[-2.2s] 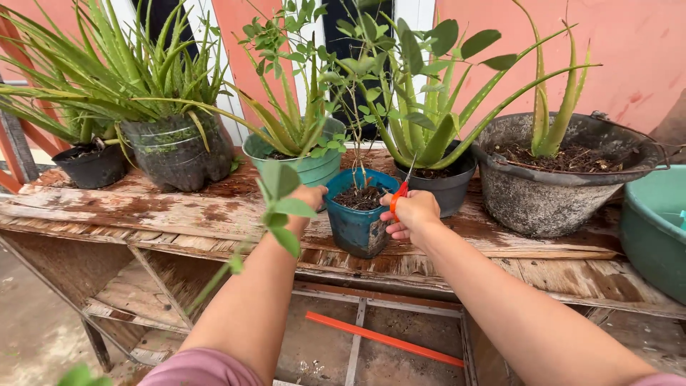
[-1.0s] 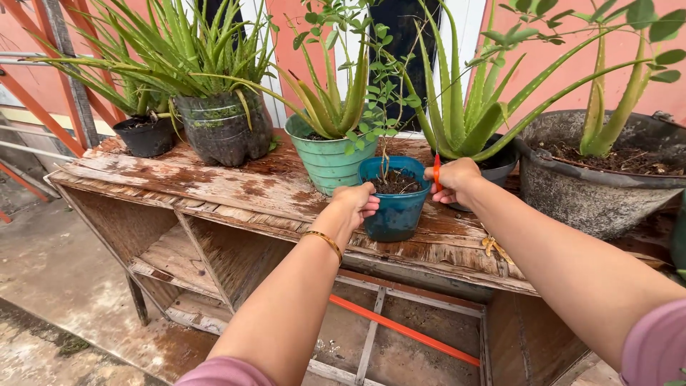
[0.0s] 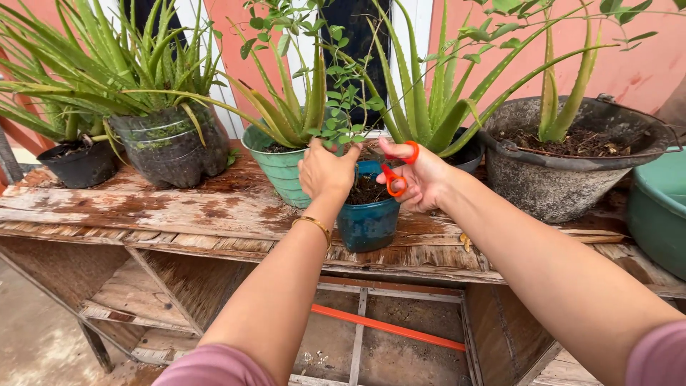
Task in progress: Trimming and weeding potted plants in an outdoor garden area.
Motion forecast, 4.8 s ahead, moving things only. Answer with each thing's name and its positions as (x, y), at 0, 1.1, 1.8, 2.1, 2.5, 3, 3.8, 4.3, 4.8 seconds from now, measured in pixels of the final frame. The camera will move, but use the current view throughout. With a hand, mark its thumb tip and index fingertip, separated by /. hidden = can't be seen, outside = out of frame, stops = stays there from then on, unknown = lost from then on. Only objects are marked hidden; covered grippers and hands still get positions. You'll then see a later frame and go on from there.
orange-handled scissors: (393, 165) (379, 159) (372, 157) (384, 167) (405, 181) (401, 184) hidden hidden (403, 186)
left hand: (359, 148)/(332, 151) (339, 148)/(332, 154) (357, 150)/(342, 155) (355, 151)/(343, 156) (338, 159)/(339, 155) (336, 164)/(317, 154) (473, 193)/(478, 174) (452, 181)/(444, 182) (350, 163)/(338, 165)
right hand: (385, 135)/(383, 181) (372, 130)/(378, 168) (370, 122)/(370, 171) (375, 138)/(380, 177) (398, 149)/(395, 192) (387, 157)/(390, 194) (390, 164)/(373, 158) (394, 155)/(389, 165) (380, 181)/(397, 199)

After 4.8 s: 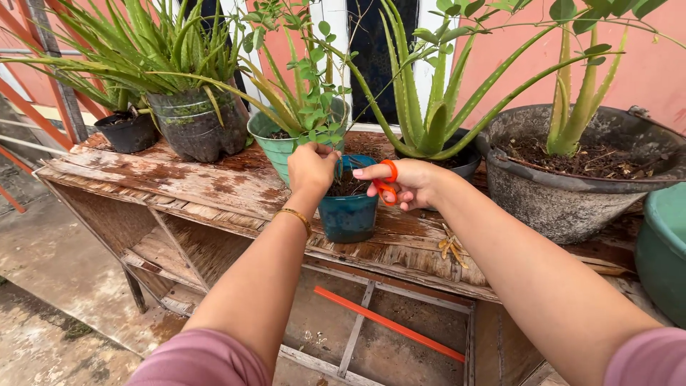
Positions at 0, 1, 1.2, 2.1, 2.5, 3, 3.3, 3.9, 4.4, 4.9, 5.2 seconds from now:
orange-handled scissors: (382, 180) (352, 177) (346, 173) (345, 178) (411, 208) (498, 231) (486, 237) (459, 232) (391, 132) (361, 102) (364, 95)
left hand: (338, 153)/(328, 154) (325, 158)/(314, 161) (329, 156)/(324, 160) (320, 157)/(313, 160) (342, 176)/(346, 180) (447, 230)/(445, 234) (452, 225)/(439, 217) (407, 160)/(406, 164) (363, 36)/(351, 42) (340, 36)/(338, 47) (341, 35)/(339, 46)
right hand: (357, 172)/(376, 193) (348, 145)/(349, 188) (340, 139)/(341, 185) (340, 144)/(343, 184) (406, 172)/(398, 223) (480, 208)/(486, 244) (465, 216)/(474, 249) (450, 213)/(445, 246) (382, 120)/(376, 144) (356, 87)/(348, 115) (360, 81)/(352, 108)

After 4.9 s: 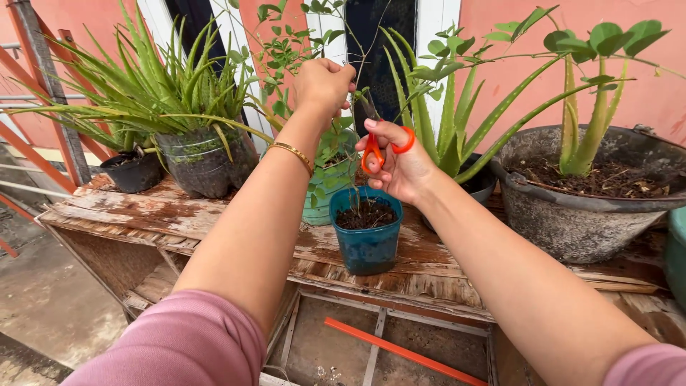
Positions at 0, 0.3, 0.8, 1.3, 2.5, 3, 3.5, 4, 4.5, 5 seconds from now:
orange-handled scissors: (376, 135) (379, 128) (373, 122) (370, 115) (484, 198) (527, 230) (465, 217) (390, 133) (385, 116) (400, 113)
left hand: (349, 71)/(347, 81) (350, 70)/(347, 81) (349, 72)/(346, 83) (350, 76)/(347, 89) (443, 170)/(444, 168) (486, 250)/(472, 243) (415, 184)/(419, 185) (361, 54)/(357, 31) (352, 64)/(350, 68) (380, 56)/(385, 34)
right hand: (371, 121)/(363, 149) (375, 115)/(367, 141) (367, 110)/(365, 135) (383, 82)/(368, 127) (475, 179)/(474, 209) (510, 207)/(513, 234) (456, 207)/(454, 232) (383, 115)/(374, 141) (372, 108)/(367, 124) (385, 105)/(379, 121)

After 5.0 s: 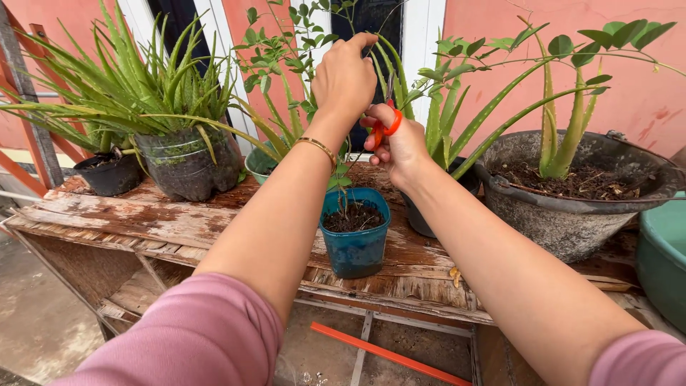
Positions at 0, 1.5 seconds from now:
orange-handled scissors: (385, 116) (353, 110)
left hand: (365, 60)/(370, 39) (352, 43)/(352, 47)
right hand: (370, 108)/(365, 124) (334, 111)/(347, 125)

